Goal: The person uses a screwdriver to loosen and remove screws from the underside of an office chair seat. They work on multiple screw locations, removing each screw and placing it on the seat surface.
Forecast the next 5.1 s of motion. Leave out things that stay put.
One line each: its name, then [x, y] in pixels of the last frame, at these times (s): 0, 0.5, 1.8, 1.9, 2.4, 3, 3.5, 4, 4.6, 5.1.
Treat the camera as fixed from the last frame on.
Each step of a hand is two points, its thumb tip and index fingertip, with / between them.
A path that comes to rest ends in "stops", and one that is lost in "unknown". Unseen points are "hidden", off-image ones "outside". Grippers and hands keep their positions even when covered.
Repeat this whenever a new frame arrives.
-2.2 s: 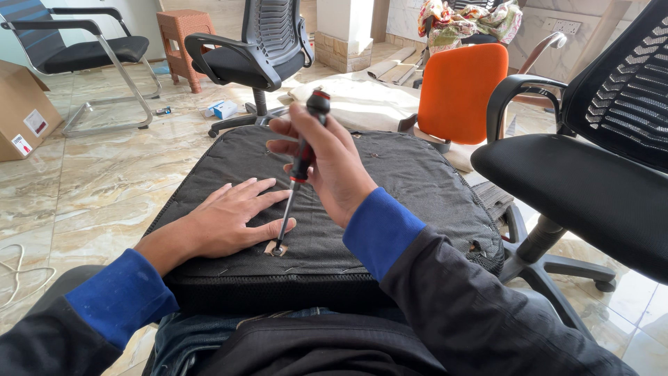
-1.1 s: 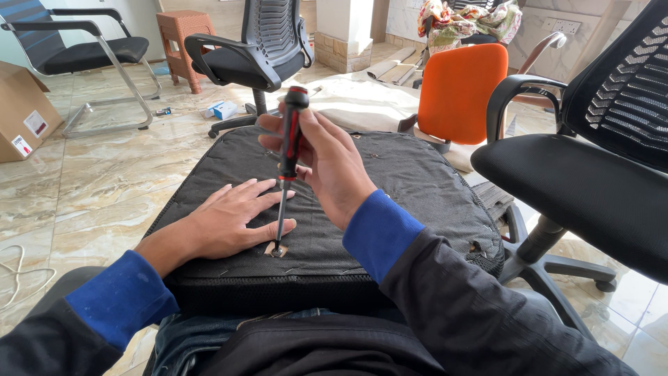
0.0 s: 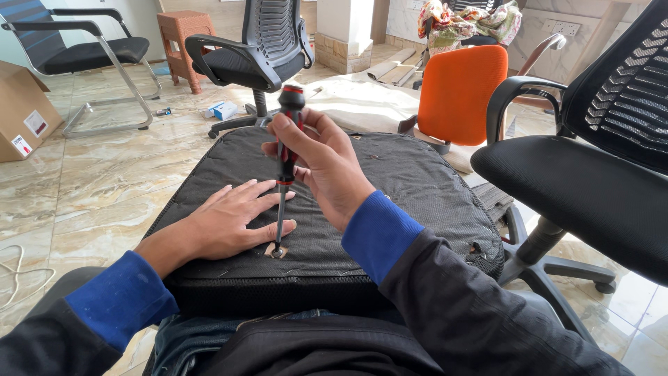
red and black screwdriver: [286, 162] [285, 161] [289, 163] [285, 162] [288, 163] [300, 165] [297, 165] [301, 165] [295, 164] [293, 164]
right hand: [286, 118]/[283, 118] [287, 113]/[277, 120] [301, 110]/[281, 115] [287, 115]/[277, 119] [282, 119]/[277, 122] [282, 125]/[283, 115] [283, 119]/[279, 119] [283, 119]/[279, 123] [300, 110]/[283, 112] [306, 101]/[280, 112]

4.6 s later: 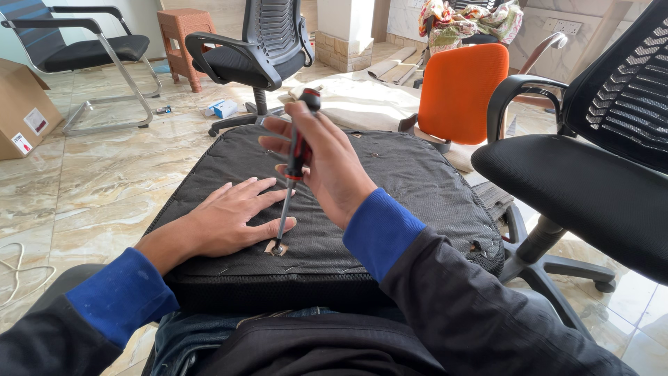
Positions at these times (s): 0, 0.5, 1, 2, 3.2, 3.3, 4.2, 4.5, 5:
right hand: [301, 107]/[284, 109] [307, 98]/[281, 109] [310, 99]/[283, 115] [306, 109]/[293, 114] [300, 106]/[278, 117] [285, 117]/[279, 119] [301, 108]/[279, 108] [281, 117]/[287, 116] [283, 117]/[286, 107]

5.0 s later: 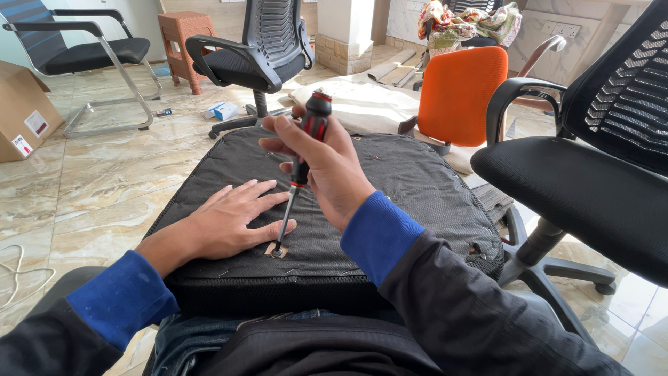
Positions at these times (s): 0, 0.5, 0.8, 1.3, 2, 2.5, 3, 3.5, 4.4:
red and black screwdriver: [303, 165] [300, 165] [290, 163] [286, 163] [305, 168] [293, 166] stops
right hand: [284, 119]/[287, 110] [287, 115]/[279, 118] [296, 112]/[275, 120] [292, 114]/[277, 119] [281, 118]/[282, 129] [276, 121]/[277, 126] [284, 115]/[282, 122] [284, 124]/[285, 122] [281, 146]/[287, 123]

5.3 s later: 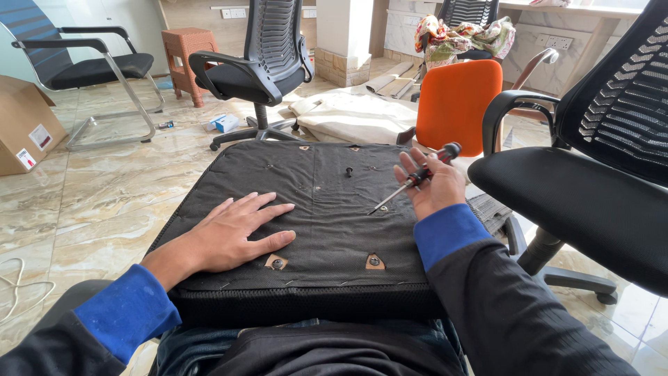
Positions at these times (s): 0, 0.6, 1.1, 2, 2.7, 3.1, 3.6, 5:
red and black screwdriver: [420, 175] [452, 159] [445, 156] [407, 149] [434, 177] [437, 181] [434, 142] [410, 134]
right hand: [433, 155]/[429, 152] [458, 138]/[483, 131] [451, 135]/[474, 127] [414, 127]/[398, 137] [472, 147]/[441, 155] [472, 147]/[442, 158] [462, 113]/[438, 112] [442, 92]/[405, 110]

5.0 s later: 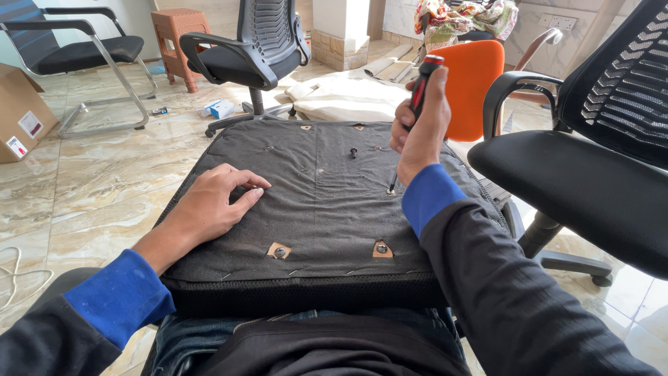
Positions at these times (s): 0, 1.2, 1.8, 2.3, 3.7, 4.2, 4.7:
red and black screwdriver: [413, 117] [380, 162] [372, 158] [380, 162] [522, 240] [532, 255] [533, 257]
right hand: [448, 71]/[409, 92] [346, 160]/[357, 147] [353, 162]/[361, 159] [360, 166]/[369, 159] [471, 242]/[479, 234] [471, 245]/[488, 243] [471, 249]/[486, 243]

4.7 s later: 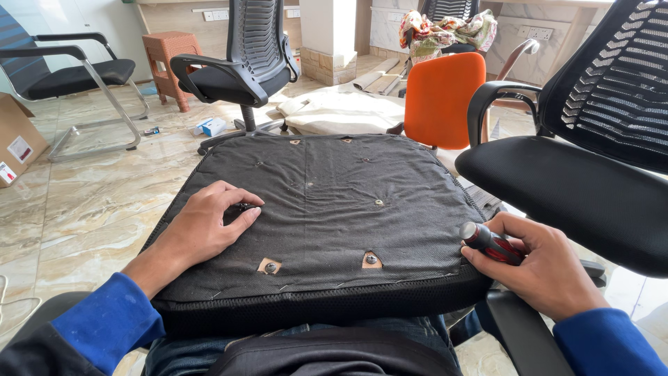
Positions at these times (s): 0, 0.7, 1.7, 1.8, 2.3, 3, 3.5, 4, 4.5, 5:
red and black screwdriver: [522, 259] [488, 222] [391, 143] [388, 142] [382, 138] [376, 141] stops
left hand: [257, 215]/[259, 203] [257, 217]/[259, 205] [337, 182]/[321, 156] [338, 183]/[324, 161] [344, 190]/[330, 169] [342, 193]/[328, 173] [337, 194]/[324, 174] [335, 195]/[322, 177] [343, 189]/[331, 169] [357, 170]/[344, 144]
right hand: [462, 254]/[476, 247] [438, 215]/[452, 205] [367, 145]/[375, 137] [365, 143]/[372, 137] [364, 136]/[367, 129] [356, 142]/[361, 135] [350, 142]/[358, 135] [353, 144]/[359, 140] stops

